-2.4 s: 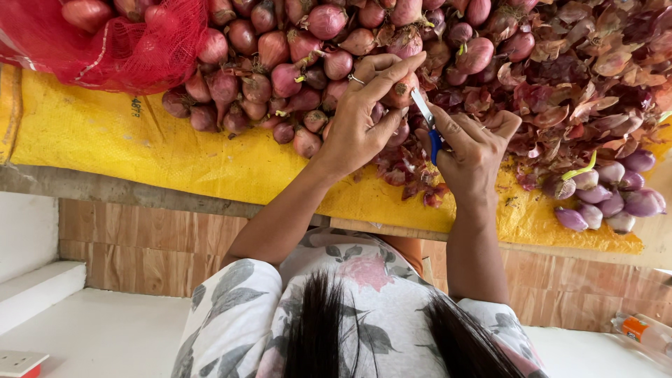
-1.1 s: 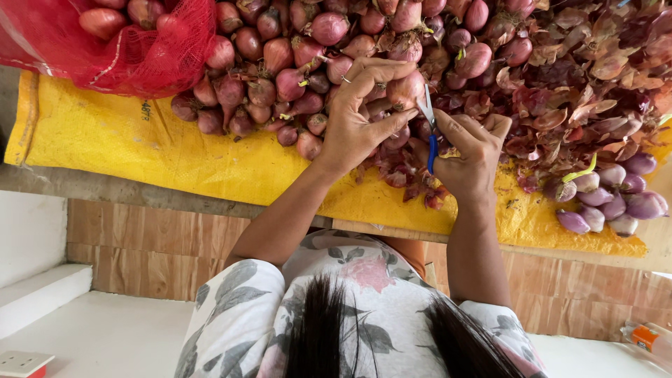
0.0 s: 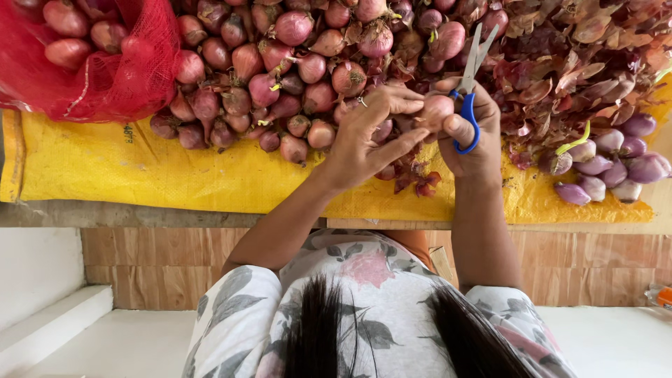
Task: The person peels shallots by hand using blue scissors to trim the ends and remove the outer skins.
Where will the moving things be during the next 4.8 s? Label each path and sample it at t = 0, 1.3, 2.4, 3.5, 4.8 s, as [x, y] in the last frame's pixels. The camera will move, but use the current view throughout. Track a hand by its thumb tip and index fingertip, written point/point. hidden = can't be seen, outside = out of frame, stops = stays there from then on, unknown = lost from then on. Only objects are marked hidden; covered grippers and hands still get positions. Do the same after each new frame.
blue-handled scissors: [467, 97] [455, 97] [410, 120] [407, 125] [454, 99]
pinkish-red shallot: [435, 111] [412, 106] [372, 92] [371, 94] [428, 107]
left hand: [424, 134]/[424, 107] [419, 131]/[410, 75] [378, 106]/[380, 52] [375, 112]/[384, 53] [410, 120]/[408, 122]
right hand: [447, 121]/[441, 87] [423, 121]/[437, 82] [387, 136]/[404, 105] [385, 143]/[403, 109] [429, 118]/[426, 87]

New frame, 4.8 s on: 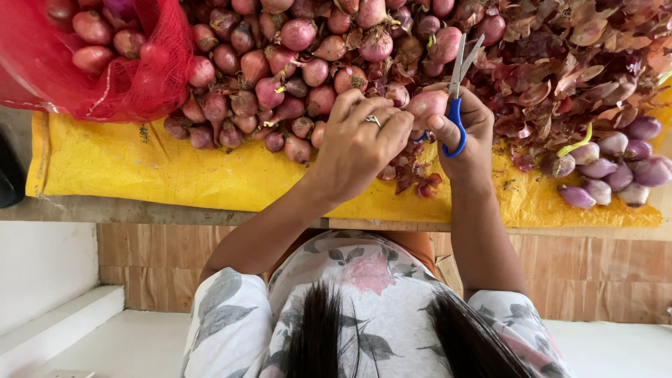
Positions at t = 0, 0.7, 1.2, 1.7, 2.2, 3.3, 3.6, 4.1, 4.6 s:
blue-handled scissors: [454, 100] [447, 116] [462, 106] [475, 142] [481, 95] [416, 115] [412, 116] [416, 126] [413, 131]
pinkish-red shallot: [427, 107] [425, 140] [432, 120] [462, 90] [413, 69] [386, 71] [380, 76] [382, 91] [377, 87]
left hand: [410, 119]/[408, 121] [398, 83]/[397, 81] [433, 144]/[434, 86] [443, 105]/[464, 55] [418, 102]/[410, 45] [389, 97]/[385, 53] [389, 97]/[383, 57] [386, 119]/[386, 68] [382, 117]/[380, 64]
right hand: [428, 117]/[427, 89] [443, 153]/[418, 119] [436, 142]/[434, 96] [484, 104]/[446, 95] [453, 125]/[450, 85] [386, 136]/[402, 97] [384, 138]/[407, 95] [391, 142]/[409, 104] [389, 150]/[403, 113]

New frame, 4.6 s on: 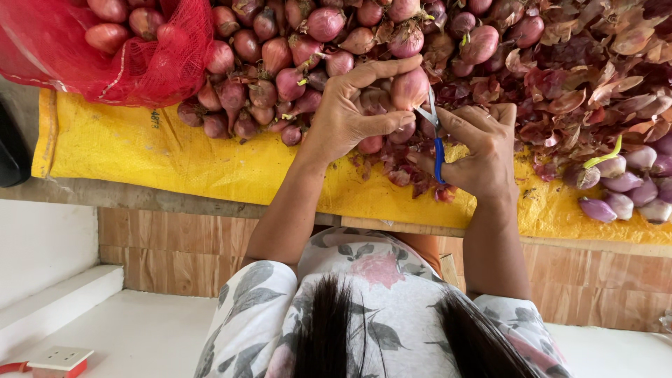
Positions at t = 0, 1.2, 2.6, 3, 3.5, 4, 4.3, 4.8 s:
blue-handled scissors: [438, 133] [484, 104] [482, 101] [476, 105] [477, 103] [471, 120] [496, 107] [489, 103]
pinkish-red shallot: [410, 87] [450, 106] [448, 117] [441, 128] [446, 121] [440, 149] [459, 123] [445, 104]
left hand: [412, 119]/[415, 62] [454, 133]/[444, 93] [429, 110]/[433, 111] [424, 111]/[437, 103] [439, 115]/[433, 118] [428, 97]/[407, 100] [445, 126]/[459, 91] [450, 139]/[445, 83]
right hand: [410, 151]/[429, 114] [459, 129]/[455, 89] [458, 127]/[454, 93] [458, 136]/[449, 103] [455, 133]/[445, 99] [456, 165]/[438, 122] [469, 143]/[467, 107] [450, 121]/[469, 86]

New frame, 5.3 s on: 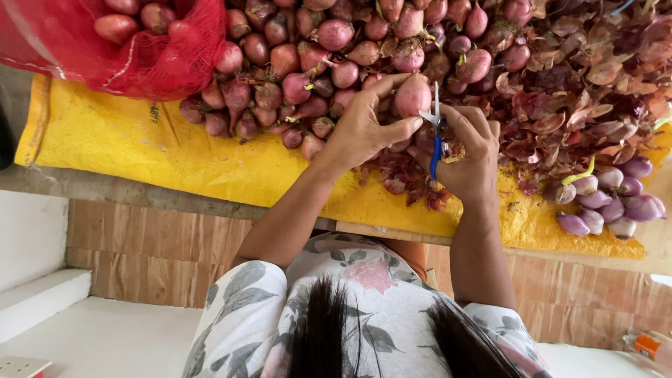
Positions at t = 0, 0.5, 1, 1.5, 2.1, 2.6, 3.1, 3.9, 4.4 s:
blue-handled scissors: [437, 130] [428, 135] [428, 136] [431, 135] [426, 137] [433, 134] [454, 121] [474, 117] [462, 121]
pinkish-red shallot: [413, 97] [402, 100] [402, 98] [403, 100] [399, 95] [406, 103] [411, 107] [455, 125] [441, 131]
left hand: [424, 122]/[426, 71] [412, 116]/[411, 68] [408, 118]/[407, 73] [406, 118]/[404, 76] [402, 119]/[401, 71] [413, 127]/[415, 86] [420, 129]/[423, 94] [443, 134]/[446, 122] [434, 120]/[429, 125]
right hand: [414, 144]/[438, 108] [409, 159]/[422, 123] [408, 158]/[421, 121] [412, 154]/[423, 122] [403, 161]/[422, 126] [409, 150]/[431, 115] [426, 132]/[444, 109] [458, 136]/[456, 140] [448, 137]/[440, 142]

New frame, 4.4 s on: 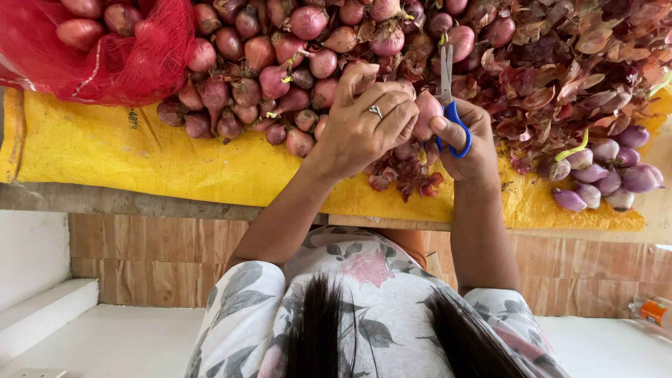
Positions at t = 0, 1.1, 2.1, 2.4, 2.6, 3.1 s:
blue-handled scissors: [447, 102] [438, 101] [420, 112] [422, 115] [416, 123] [412, 127]
pinkish-red shallot: [425, 114] [396, 84] [393, 77] [388, 87] [383, 93] [380, 94]
left hand: [416, 103]/[412, 109] [412, 108]/[403, 57] [406, 97]/[396, 46] [400, 111]/[403, 58] [384, 117]/[404, 59] [379, 115]/[406, 63]
right hand: [433, 120]/[427, 125] [398, 134]/[426, 84] [399, 138]/[416, 98] [421, 120]/[418, 89] [400, 136]/[410, 102] [391, 145]/[408, 110]

